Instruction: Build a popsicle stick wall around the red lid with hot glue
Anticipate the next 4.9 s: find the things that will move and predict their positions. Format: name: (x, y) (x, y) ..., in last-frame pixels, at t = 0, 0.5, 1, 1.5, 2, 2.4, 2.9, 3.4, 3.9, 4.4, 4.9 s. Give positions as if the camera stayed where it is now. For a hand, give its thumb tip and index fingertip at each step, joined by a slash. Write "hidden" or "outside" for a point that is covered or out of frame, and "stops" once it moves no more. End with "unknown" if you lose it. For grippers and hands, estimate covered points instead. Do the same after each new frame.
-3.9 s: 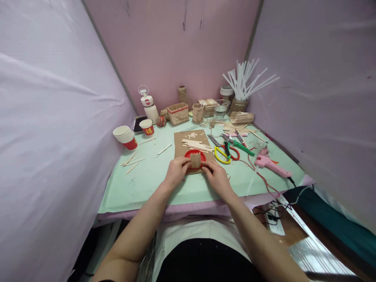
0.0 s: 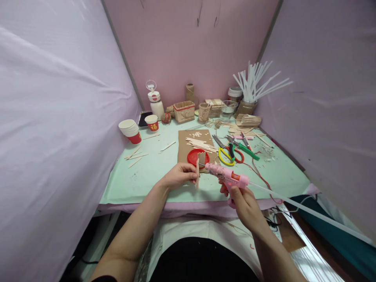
pink hot glue gun: (228, 177) (226, 178) (224, 180) (222, 181) (222, 183) (222, 185) (218, 186) (218, 186) (218, 186) (215, 185) (213, 185)
wooden popsicle stick: (197, 173) (196, 172) (191, 164) (190, 162) (184, 161) (179, 167) (179, 168) (178, 167) (178, 167) (180, 156) (180, 156)
left hand: (200, 176)/(197, 177) (199, 174)/(196, 176) (195, 166)/(192, 168) (193, 165)/(190, 166) (187, 161)/(185, 164) (181, 164)/(179, 168) (182, 166)/(179, 170) (182, 165)/(179, 170) (180, 163)/(178, 167) (181, 156)/(181, 160) (182, 156)/(182, 160)
right hand: (230, 183)/(222, 192) (229, 185)/(222, 194) (226, 186)/(220, 195) (224, 187)/(219, 196) (226, 189)/(218, 198) (228, 189)/(214, 203) (225, 190)/(214, 204) (226, 189)/(214, 203) (225, 190)/(214, 204) (217, 196)/(210, 195) (215, 195)/(209, 193)

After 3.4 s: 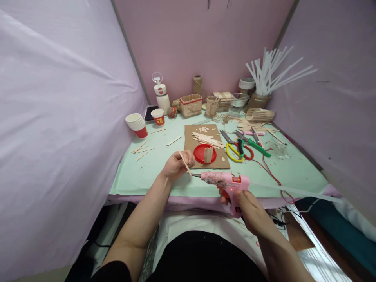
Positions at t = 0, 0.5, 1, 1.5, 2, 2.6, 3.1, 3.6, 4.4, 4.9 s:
pink hot glue gun: (228, 183) (228, 183) (225, 182) (222, 182) (222, 182) (243, 173) (254, 171) (271, 168) (288, 167) (300, 167)
wooden popsicle stick: (185, 162) (184, 162) (186, 151) (186, 151) (186, 151) (196, 153) (202, 156) stops
left hand: (189, 160)/(185, 164) (187, 158)/(184, 162) (188, 150)/(188, 154) (188, 150)/(188, 155) (188, 150)/(187, 153) (197, 154)/(197, 157) (200, 157)/(203, 158) stops
right hand: (235, 185)/(222, 200) (233, 187)/(222, 200) (225, 192)/(217, 191) (222, 191)/(216, 189) (223, 192)/(217, 192) (239, 182)/(228, 176) (248, 179)/(237, 174) (263, 176)/(251, 173) unknown

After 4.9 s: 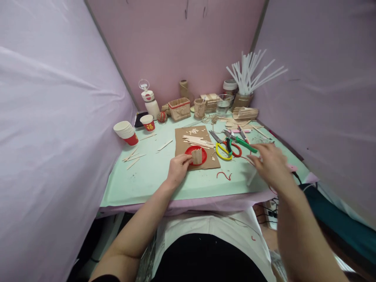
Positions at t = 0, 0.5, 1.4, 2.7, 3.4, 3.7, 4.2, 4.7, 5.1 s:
right hand: (248, 155)/(248, 148) (196, 150)/(194, 151) (196, 150)/(194, 153) (205, 160)/(203, 154) (207, 158)/(202, 158) (206, 158)/(200, 159) (206, 159)/(200, 160) (207, 159)/(201, 158) (219, 153)/(213, 152)

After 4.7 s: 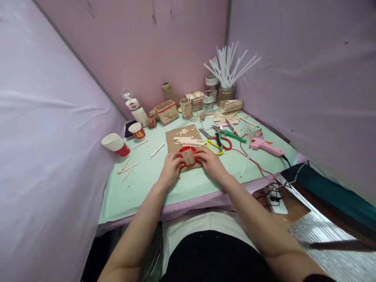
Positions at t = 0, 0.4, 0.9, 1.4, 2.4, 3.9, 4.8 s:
right hand: (198, 157)/(192, 158) (208, 150)/(202, 150) (208, 151)/(202, 151) (205, 153)/(198, 153) (197, 159)/(191, 161) stops

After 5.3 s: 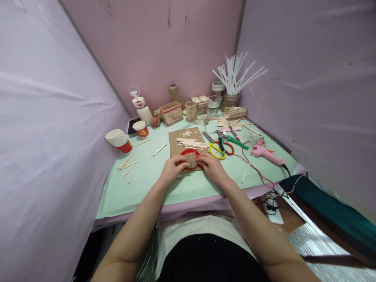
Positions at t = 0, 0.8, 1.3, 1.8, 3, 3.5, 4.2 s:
left hand: (189, 164)/(191, 163) (189, 166)/(191, 164) (187, 160)/(189, 166) (191, 167)/(192, 165) (192, 167)/(191, 165) (191, 171)/(191, 162) (177, 156)/(179, 166)
right hand: (199, 162)/(194, 163) (199, 162)/(194, 163) (199, 161)/(194, 163) (199, 162)/(194, 163) (194, 165)/(194, 166) (202, 162)/(196, 159) (230, 138)/(230, 140)

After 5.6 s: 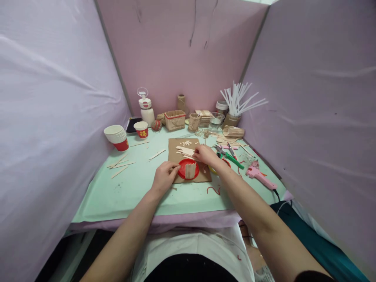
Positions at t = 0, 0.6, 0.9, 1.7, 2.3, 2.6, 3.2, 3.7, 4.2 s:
wooden popsicle stick: (176, 167) (175, 168) (171, 168) (179, 170) (184, 171) stops
wooden popsicle stick: hidden (189, 154) (200, 140) (229, 173) (231, 173) (232, 174) (240, 175) (247, 181) (219, 188)
left hand: (178, 167)/(180, 168) (178, 167)/(180, 168) (175, 163)/(176, 169) (178, 170)/(180, 173) (182, 172)/(184, 176) (183, 172)/(186, 175) stops
right hand: (193, 156)/(193, 152) (191, 156)/(192, 150) (204, 146)/(203, 148) (233, 176)/(232, 177) (236, 179)/(235, 180) (236, 181)/(235, 182) (242, 180)/(241, 181) (247, 181)/(247, 183) (218, 182)/(217, 185)

